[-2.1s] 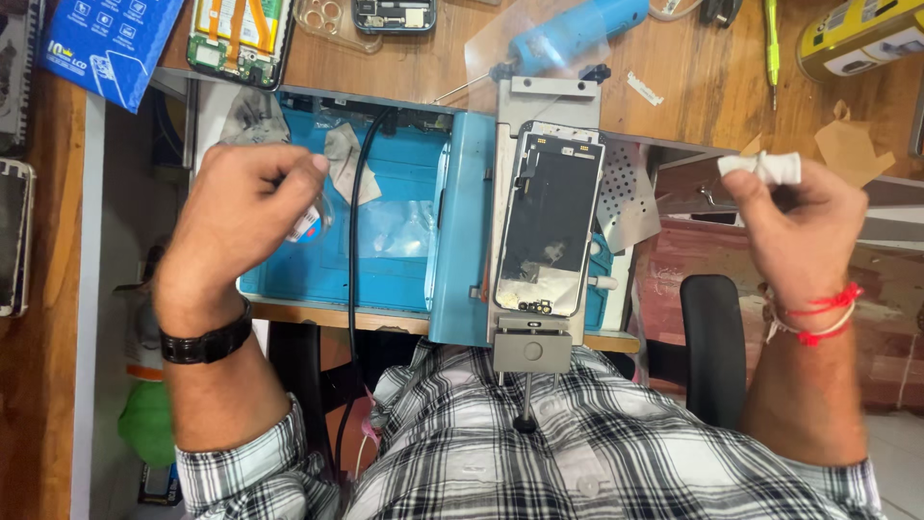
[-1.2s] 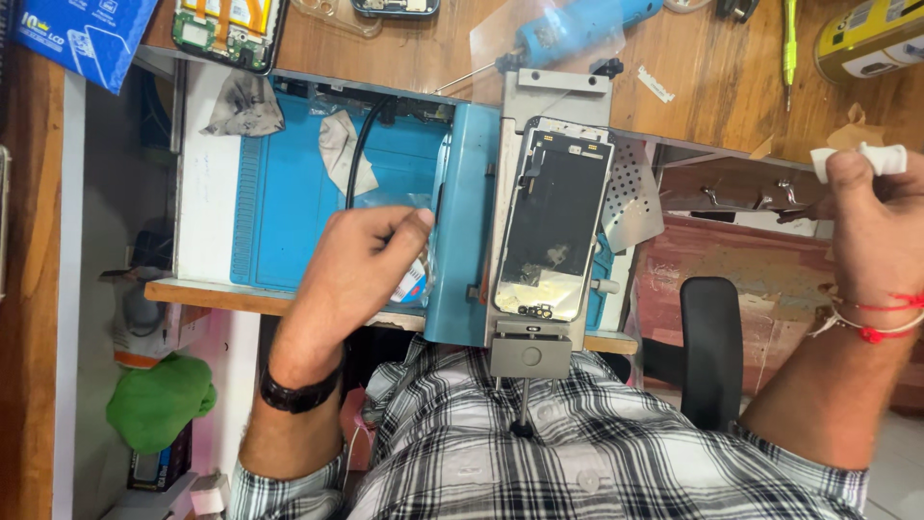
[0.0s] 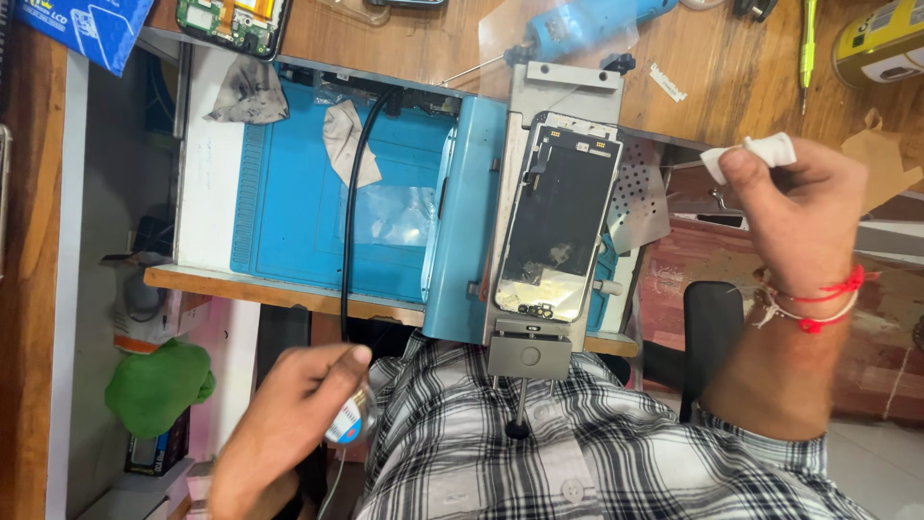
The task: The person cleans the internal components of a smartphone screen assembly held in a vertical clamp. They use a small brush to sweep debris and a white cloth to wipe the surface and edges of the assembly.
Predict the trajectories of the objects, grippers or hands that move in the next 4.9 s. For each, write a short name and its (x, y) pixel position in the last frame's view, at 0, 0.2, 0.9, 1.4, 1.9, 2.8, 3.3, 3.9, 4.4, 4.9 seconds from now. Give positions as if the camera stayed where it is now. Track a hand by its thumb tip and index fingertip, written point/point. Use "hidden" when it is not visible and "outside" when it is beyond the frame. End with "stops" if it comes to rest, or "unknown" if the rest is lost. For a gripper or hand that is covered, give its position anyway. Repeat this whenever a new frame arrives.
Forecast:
wire spool with blue label: (349, 419) (335, 449) (348, 414) (410, 287) (433, 274) (374, 416) (344, 490) (313, 489) (317, 423) (348, 338)
small white cloth: (751, 155) (721, 157) (764, 180) (889, 256) (906, 257) (792, 176) (723, 163) (679, 173) (744, 200) (825, 257)
left hand: (362, 351)/(346, 398) (354, 383)/(338, 425) (370, 354)/(359, 396) (435, 224)/(423, 271) (464, 195)/(442, 252) (394, 340)/(387, 392) (382, 416)/(377, 458) (355, 427)/(350, 460) (350, 364)/(351, 384) (390, 280)/(356, 322)
right hand: (731, 156)/(731, 164) (702, 164)/(701, 159) (746, 187)/(744, 185) (875, 255)/(863, 255) (908, 261)/(890, 261) (774, 171)/(772, 186) (705, 170)/(704, 176) (656, 183)/(657, 182) (723, 210)/(725, 206) (807, 264)/(806, 269)

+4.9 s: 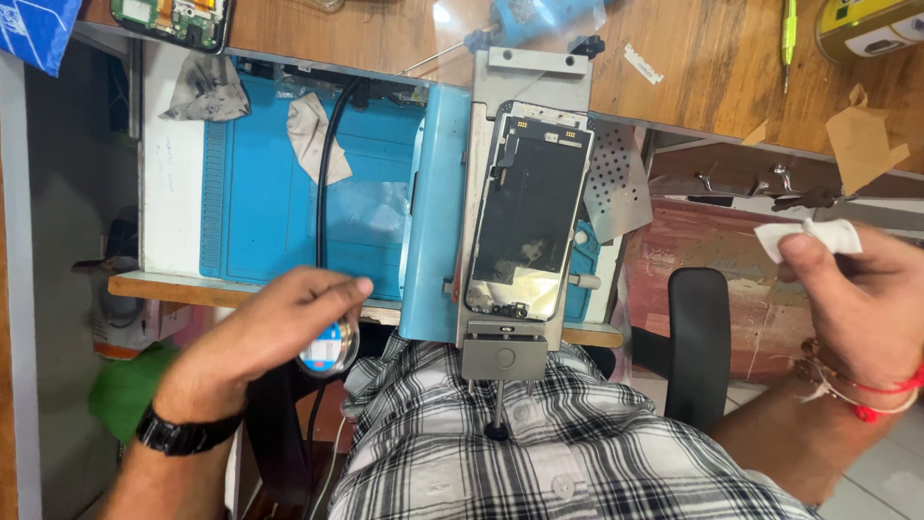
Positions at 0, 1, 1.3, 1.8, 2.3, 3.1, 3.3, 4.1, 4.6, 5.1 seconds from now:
wire spool with blue label: (328, 345) (384, 259) (352, 252) (182, 267) (48, 315) (136, 211) (158, 203) (273, 185) (353, 210) (392, 243)
small white cloth: (808, 237) (878, 344) (850, 340) (734, 256) (615, 207) (652, 286) (649, 308) (667, 409) (691, 454) (720, 482)
left hand: (368, 283)/(336, 327) (430, 193)/(386, 243) (416, 196)/(362, 238) (237, 205)/(215, 251) (94, 230)/(83, 285) (170, 147)/(171, 190) (190, 138)/(187, 185) (316, 134)/(318, 160) (408, 164)/(368, 198) (448, 191)/(394, 222)
right hand: (790, 244)/(789, 249) (868, 352)/(862, 339) (829, 344)/(819, 354) (716, 264)/(709, 255) (597, 240)/(595, 211) (642, 325)/(641, 303) (643, 349)/(634, 306) (674, 443)/(691, 436) (700, 482)/(717, 476) (722, 514)/(713, 506)

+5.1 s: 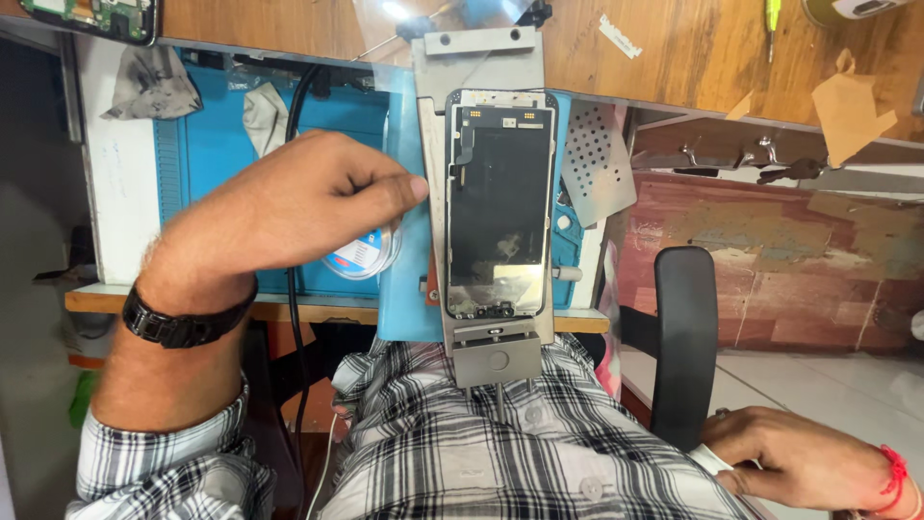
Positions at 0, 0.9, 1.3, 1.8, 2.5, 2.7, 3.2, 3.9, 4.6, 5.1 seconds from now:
wire spool with blue label: (361, 250) (304, 251) (280, 282) (258, 323) (238, 394) (236, 414) (231, 467) outside (215, 518) (303, 438)
small white cloth: (710, 461) (716, 385) (726, 356) (723, 321) (691, 277) (682, 261) (647, 237) (586, 203) (582, 140) (769, 45)
left hand: (418, 190)/(362, 226) (359, 196)/(301, 237) (330, 218)/(289, 260) (295, 248)/(254, 300) (254, 323)/(272, 355) (250, 350)/(250, 382) (236, 403)/(228, 442) (220, 452)/(219, 491) (217, 452)/(209, 492) (312, 370)/(317, 410)
right hand: (714, 492)/(704, 484) (721, 415)/(704, 395) (735, 385)/(719, 367) (734, 351)/(721, 331) (702, 306)/(680, 287) (696, 291)/(675, 270) (662, 269)/(637, 242) (599, 247)/(586, 226) (578, 175)/(576, 152) (746, 65)/(750, 57)

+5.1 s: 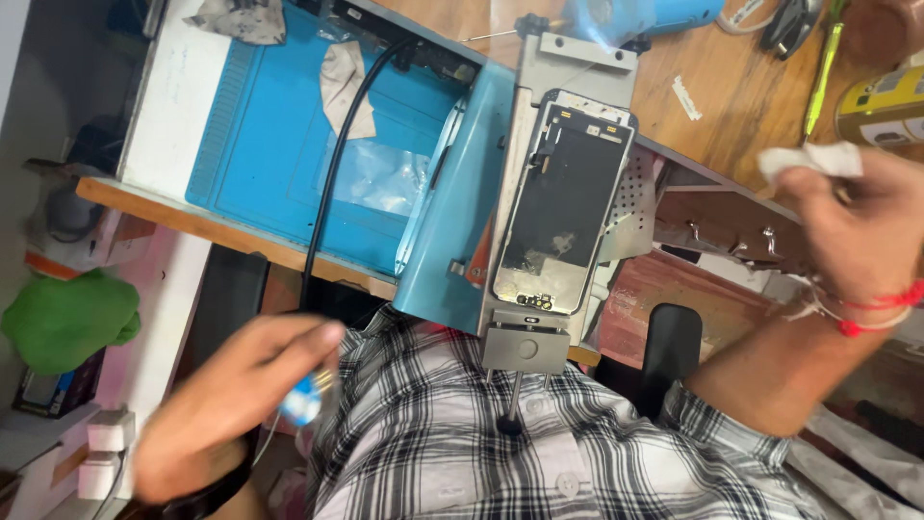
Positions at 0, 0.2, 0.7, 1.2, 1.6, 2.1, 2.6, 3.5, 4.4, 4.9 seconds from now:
wire spool with blue label: (303, 399) (380, 337) (405, 335) (374, 387) (329, 443) (275, 509) outside (235, 448) (290, 311) (342, 268)
small white cloth: (810, 160) (867, 188) (858, 203) (828, 191) (789, 186) (731, 185) (674, 194) (743, 231) (812, 324) (830, 385)
left hand: (332, 333)/(320, 376) (401, 269)/(393, 320) (435, 258)/(418, 310) (411, 311)/(402, 361) (375, 376)/(359, 426) (345, 440)/(335, 482) (302, 490)/outside (303, 387)/(288, 410) (356, 261)/(319, 303) (418, 222)/(368, 265)
right hand: (788, 170)/(791, 165) (850, 196)/(852, 194) (846, 209)/(846, 218) (815, 193)/(820, 194) (773, 193)/(782, 192) (706, 190)/(723, 192) (651, 214)/(657, 193) (727, 248)/(730, 226) (795, 340)/(809, 324) (815, 400)/(822, 390)

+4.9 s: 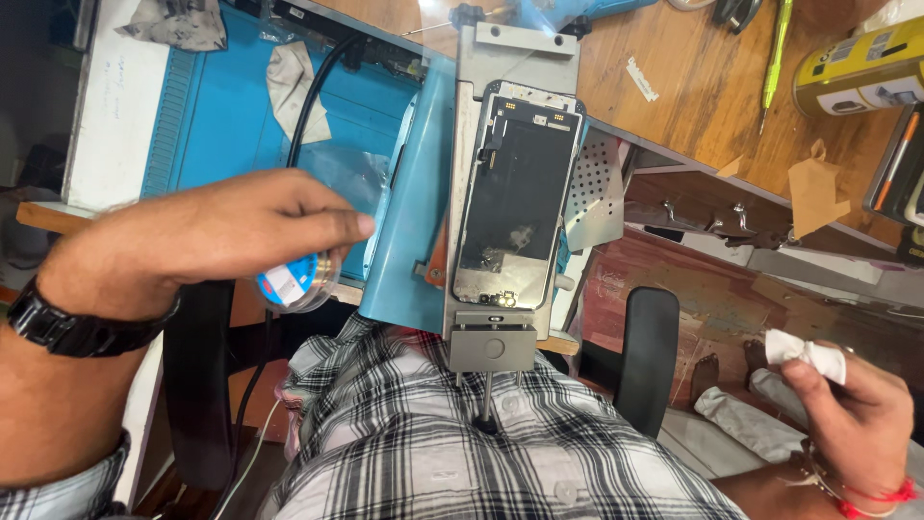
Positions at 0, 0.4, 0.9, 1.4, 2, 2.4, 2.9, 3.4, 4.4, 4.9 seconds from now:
wire spool with blue label: (296, 277) (344, 267) (375, 270) (324, 219) (35, 119) (46, 162) (59, 211) (155, 216) (344, 269) (355, 262)
small white cloth: (806, 354) (810, 399) (816, 417) (774, 396) (617, 300) (591, 259) (612, 315) (622, 383) (675, 481) (697, 469)
left hand: (373, 223)/(325, 272) (422, 219)/(359, 252) (454, 233)/(421, 258) (407, 187)/(359, 219) (166, 71)/(146, 95) (112, 117)/(101, 158) (127, 139)/(122, 184) (201, 155)/(187, 194) (394, 212)/(352, 247) (404, 204)/(359, 242)
right hand: (792, 370)/(798, 359) (800, 416)/(803, 402) (810, 431)/(807, 419) (769, 415)/(762, 403) (606, 348)/(600, 299) (581, 315)/(576, 262) (599, 374)/(589, 325) (623, 430)/(612, 391) (670, 518)/(655, 514) (709, 494)/(700, 494)

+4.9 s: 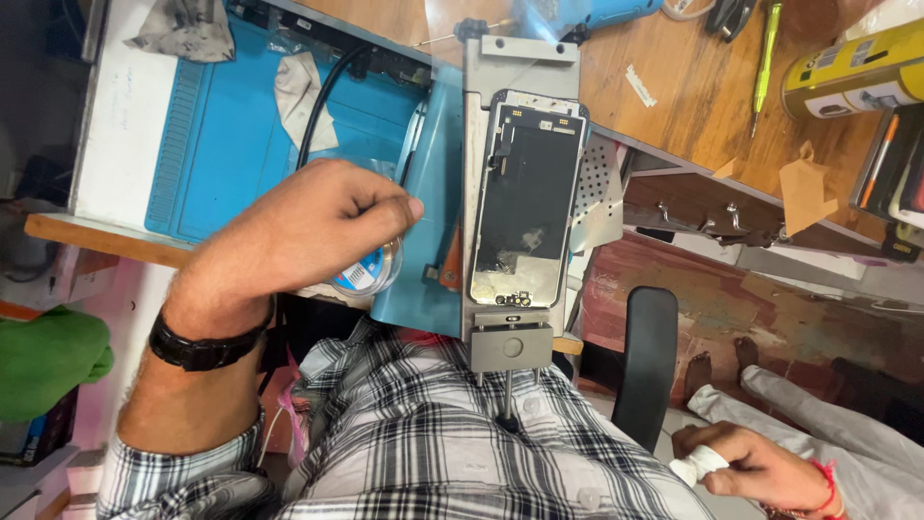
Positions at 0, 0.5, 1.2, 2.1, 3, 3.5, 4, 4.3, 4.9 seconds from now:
wire spool with blue label: (365, 267) (389, 277) (386, 276) (326, 259) (247, 304) (221, 347) (202, 389) (178, 424) (130, 482)
small white cloth: (697, 464) (692, 485) (683, 451) (672, 420) (664, 364) (660, 336) (651, 312) (633, 293) (595, 271)
left hand: (413, 208)/(368, 247) (440, 215)/(389, 247) (441, 222)/(431, 236) (381, 209)/(348, 235) (296, 245)/(263, 282) (261, 280)/(246, 315) (234, 324)/(220, 359) (205, 358)/(189, 390) (143, 416)/(140, 447)
right hand: (711, 487)/(701, 489) (693, 510)/(683, 512) (676, 474)/(681, 474) (668, 438)/(661, 434) (667, 383)/(664, 381) (664, 354)/(659, 349) (654, 332)/(651, 326) (640, 317)/(628, 305) (602, 294)/(594, 281)

